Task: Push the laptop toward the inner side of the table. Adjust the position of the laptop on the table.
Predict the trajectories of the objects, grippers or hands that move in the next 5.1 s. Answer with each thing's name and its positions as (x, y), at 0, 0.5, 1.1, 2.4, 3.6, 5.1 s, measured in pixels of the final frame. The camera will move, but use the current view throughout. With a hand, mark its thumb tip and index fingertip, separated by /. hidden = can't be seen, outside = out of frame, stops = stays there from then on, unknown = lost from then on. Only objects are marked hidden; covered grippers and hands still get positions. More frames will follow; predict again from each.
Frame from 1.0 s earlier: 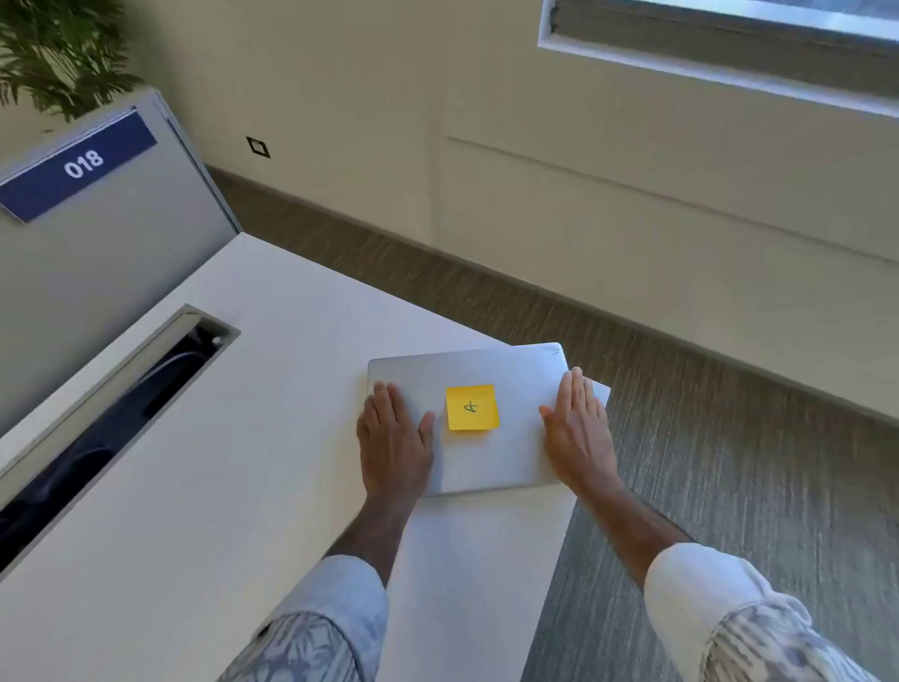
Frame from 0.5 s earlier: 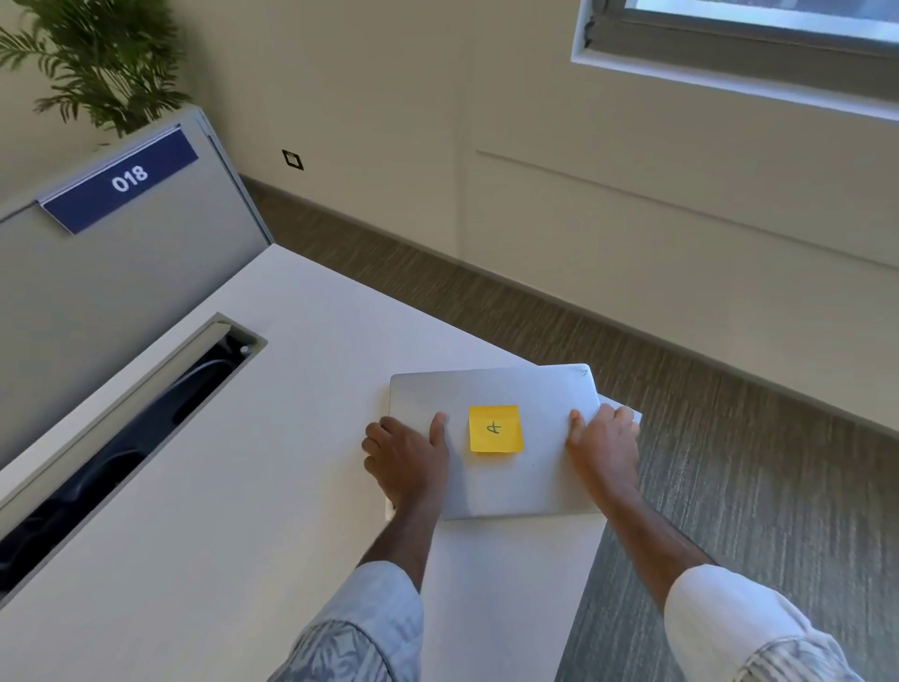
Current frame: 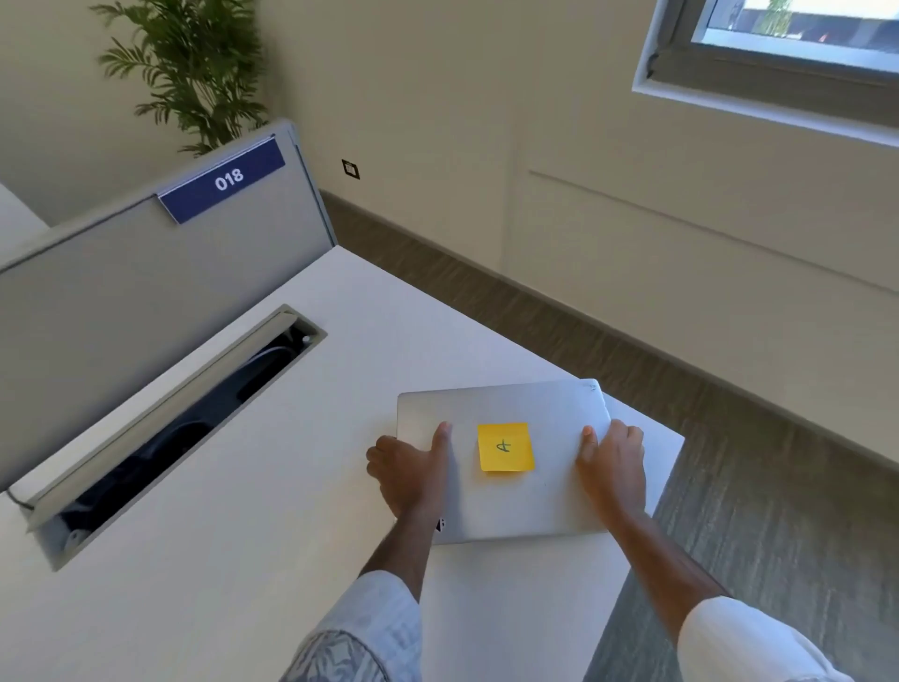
silver laptop with yellow sticky note: (507, 458) (449, 489) (307, 576) outside outside outside
left hand: (446, 425)/(399, 449) (378, 460)/(329, 494) (210, 570)/(161, 625) outside outside outside
right hand: (593, 431)/(604, 439) (536, 446)/(550, 454) (400, 499)/(420, 500) (184, 655)/(218, 633) outside (180, 643)/(209, 616)

